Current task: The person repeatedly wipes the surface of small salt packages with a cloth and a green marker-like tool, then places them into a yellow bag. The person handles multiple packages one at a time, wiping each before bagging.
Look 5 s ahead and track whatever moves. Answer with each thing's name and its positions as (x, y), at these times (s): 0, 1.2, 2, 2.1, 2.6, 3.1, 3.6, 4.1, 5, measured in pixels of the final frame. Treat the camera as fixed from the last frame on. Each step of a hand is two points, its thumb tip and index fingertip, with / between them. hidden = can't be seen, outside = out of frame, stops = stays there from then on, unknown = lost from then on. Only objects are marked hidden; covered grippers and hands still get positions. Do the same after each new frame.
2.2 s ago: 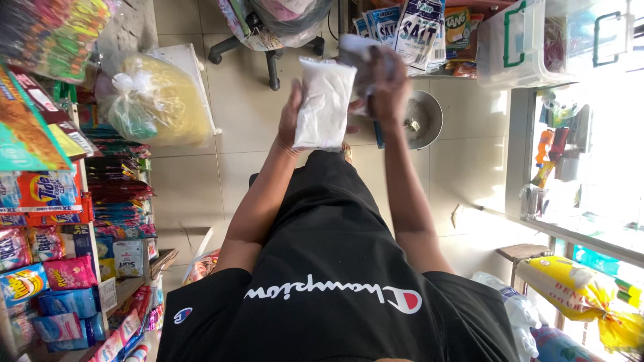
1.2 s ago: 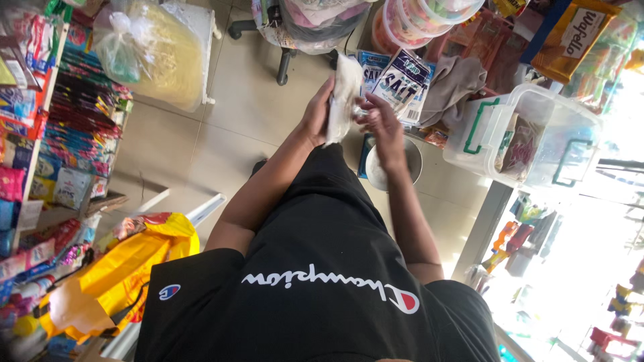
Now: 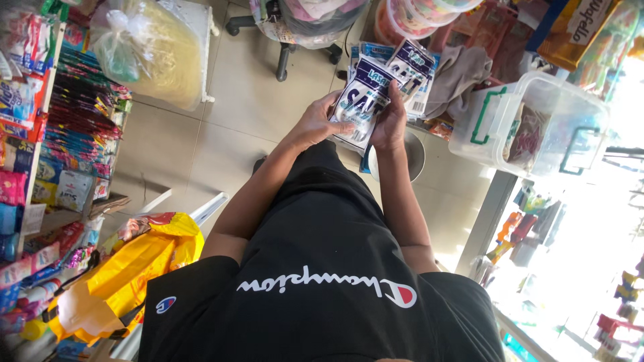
small salt packet: (362, 103) (375, 114) (396, 77) (390, 77) (388, 72) (397, 69) (404, 65) stops
green marker: hidden hidden hidden hidden hidden (462, 53) (420, 107) (457, 79) (444, 89)
black marker cap: hidden hidden hidden hidden hidden (433, 90) (391, 123) (393, 121) (382, 130)
left hand: (354, 125)/(355, 92) (370, 102)/(370, 100) (378, 84)/(379, 58) (374, 85)/(373, 59) (372, 85)/(366, 58) (387, 95)/(373, 53) (397, 133)/(385, 130) (401, 121)/(394, 108) (387, 133)/(384, 119)
right hand: (395, 82)/(382, 73) (393, 108)/(390, 101) (417, 75)/(420, 63) (427, 56)/(424, 52) (423, 17)/(425, 17) (444, 75)/(447, 73) (401, 108)/(400, 116) (439, 65)/(439, 59) (420, 77)/(422, 81)

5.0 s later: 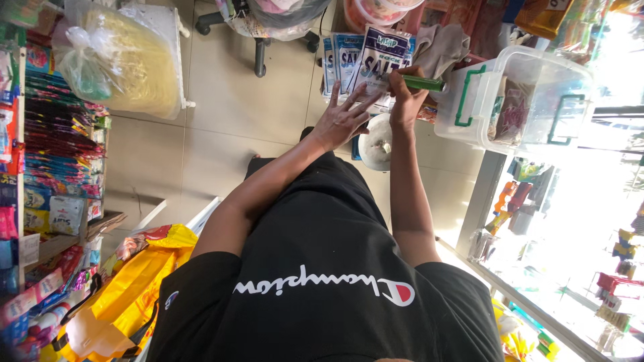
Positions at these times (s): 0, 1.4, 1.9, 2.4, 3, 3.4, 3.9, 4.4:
green marker: (420, 82) (417, 53) (408, 61) (409, 59) (409, 59) (404, 58) (435, 76) (439, 78)
black marker cap: (362, 129) hidden hidden hidden hidden hidden (358, 83) (349, 63)
left hand: (367, 131)/(362, 118) (372, 120)/(381, 89) (370, 121)/(382, 90) (370, 122)/(382, 89) (371, 121)/(382, 90) (371, 121)/(383, 91) (368, 86)/(360, 75) (364, 81)/(355, 64)
right hand: (394, 73)/(397, 76) (390, 43)/(395, 47) (384, 55)/(388, 58) (385, 53)/(390, 58) (385, 54)/(390, 58) (382, 55)/(387, 58) (415, 62)/(418, 68) (417, 62)/(419, 69)

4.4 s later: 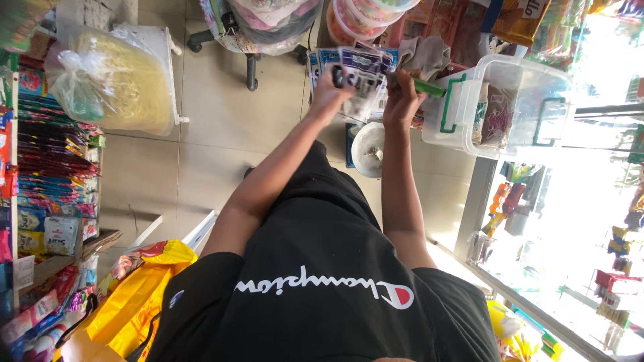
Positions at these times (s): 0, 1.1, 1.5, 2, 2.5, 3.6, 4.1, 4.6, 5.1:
small salt packet: (359, 83) (326, 94) (328, 94) (347, 87) (369, 79) (427, 129) stops
grey wiping cloth: (427, 54) (427, 54) (427, 54) (427, 54) (427, 54) (427, 54) (400, 60) (415, 40) (405, 56)
green marker: (425, 87) (389, 70) (392, 70) (434, 98) (439, 109) (399, 63) (384, 64) (380, 56) hidden
black marker cap: (338, 76) (307, 94) (308, 94) (322, 89) hidden hidden hidden hidden hidden
left hand: (353, 92)/(344, 76) (323, 100)/(315, 91) (323, 101)/(316, 92) (338, 103)/(331, 90) (354, 81)/(348, 69) (342, 100)/(333, 73) (336, 89)/(317, 77) (346, 87)/(319, 72) (319, 96)/(303, 83)
right hand: (403, 73)/(405, 80) (369, 67)/(374, 71) (371, 67)/(375, 71) (414, 84)/(416, 88) (417, 94)/(423, 94) (379, 77)/(386, 80) (388, 75)/(403, 54) (408, 58)/(429, 23) (416, 44)/(462, 19)

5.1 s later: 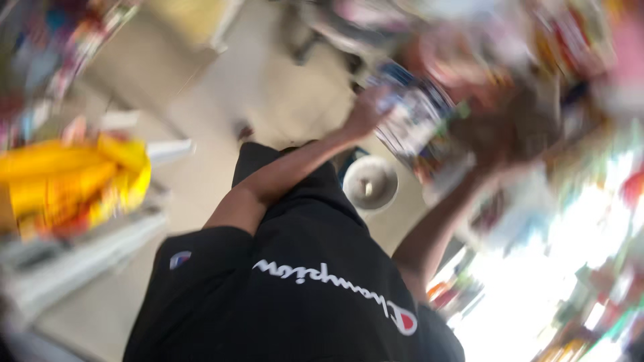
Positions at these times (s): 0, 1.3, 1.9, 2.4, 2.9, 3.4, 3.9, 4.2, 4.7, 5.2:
grey wiping cloth: (508, 121) (198, 187) (224, 201) (174, 199) (138, 186) (56, 253) (209, 126) (225, 209) (204, 234) (221, 194)
large rock salt packet: hidden (121, 152) (134, 168) (138, 164) (90, 192) (159, 224) (168, 212) (202, 185) (218, 151) (188, 139)
left hand: (395, 105)/(387, 86) (97, 143)/(99, 140) (118, 173)/(116, 174) (135, 170)/(134, 166) (83, 208)/(82, 187) (130, 200)/(143, 171) (120, 201)/(158, 164) (113, 178)/(165, 156) (112, 134)/(172, 123) (166, 142)/(199, 124)
right hand: (506, 117)/(553, 121) (247, 167)/(254, 154) (262, 190)/(273, 179) (227, 187)/(234, 174) (220, 140)/(222, 130) (146, 174)/(138, 153) (240, 113)/(243, 109) (280, 142)/(253, 130) (256, 161)/(251, 133) (266, 154)/(276, 136)

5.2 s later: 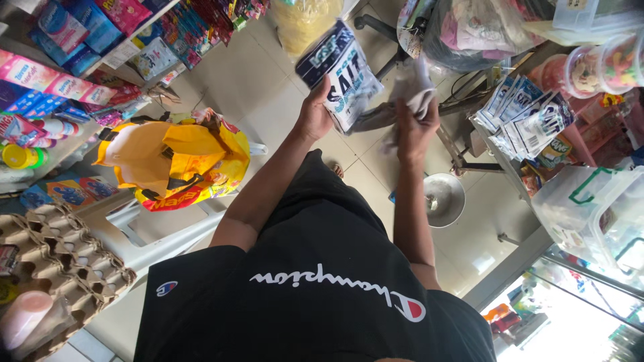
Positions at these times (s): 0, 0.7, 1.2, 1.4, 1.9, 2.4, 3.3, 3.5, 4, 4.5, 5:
grey wiping cloth: (408, 98) (368, 41) (387, 83) (364, 83) (385, 49) (414, 62) (455, 156) (448, 215) (458, 217) (535, 183) (545, 190)
large rock salt packet: (340, 77) (349, 97) (363, 85) (347, 88) (360, 111) (371, 103) (460, 141) (473, 167) (494, 165) (507, 151) (508, 128)
left hand: (323, 76)/(347, 68) (324, 76)/(358, 74) (331, 70)/(322, 61) (329, 64)/(366, 73) (337, 79)/(373, 76) (336, 74)/(377, 78) (442, 120)/(452, 139) (454, 140)/(453, 149) (460, 149)/(468, 143) (470, 155)/(484, 132) (473, 132)/(486, 104)
right hand: (401, 102)/(414, 87) (378, 54)/(381, 49) (376, 86)/(379, 72) (357, 105)/(360, 82) (361, 72)/(376, 51) (404, 73)/(405, 66) (453, 159)/(454, 156) (487, 180)/(481, 167) (505, 186)/(499, 175) (532, 179)/(533, 184) (540, 189)/(541, 197)

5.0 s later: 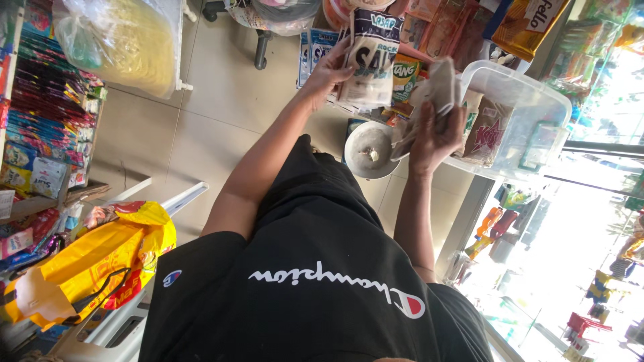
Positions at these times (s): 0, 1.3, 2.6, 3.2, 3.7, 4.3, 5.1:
grey wiping cloth: (433, 99) (324, 147) (273, 184) (277, 190) (268, 196) (206, 221) (201, 156)
large rock salt packet: (369, 58) (357, 198) stops
large rock salt packet: hidden hidden (134, 227) (139, 226) (149, 225) (110, 279) (192, 239)
left hand: (355, 71)/(352, 35) (86, 267)/(89, 270) (130, 240)/(126, 242) (143, 239)/(138, 242) (146, 231)/(137, 229) (103, 302)/(110, 277) (159, 250)/(189, 225)
right hand: (428, 101)/(434, 106) (322, 157)/(321, 153) (282, 195)/(278, 188) (287, 203)/(283, 195) (278, 209)/(270, 194) (209, 226)/(202, 196) (199, 177)/(203, 160)

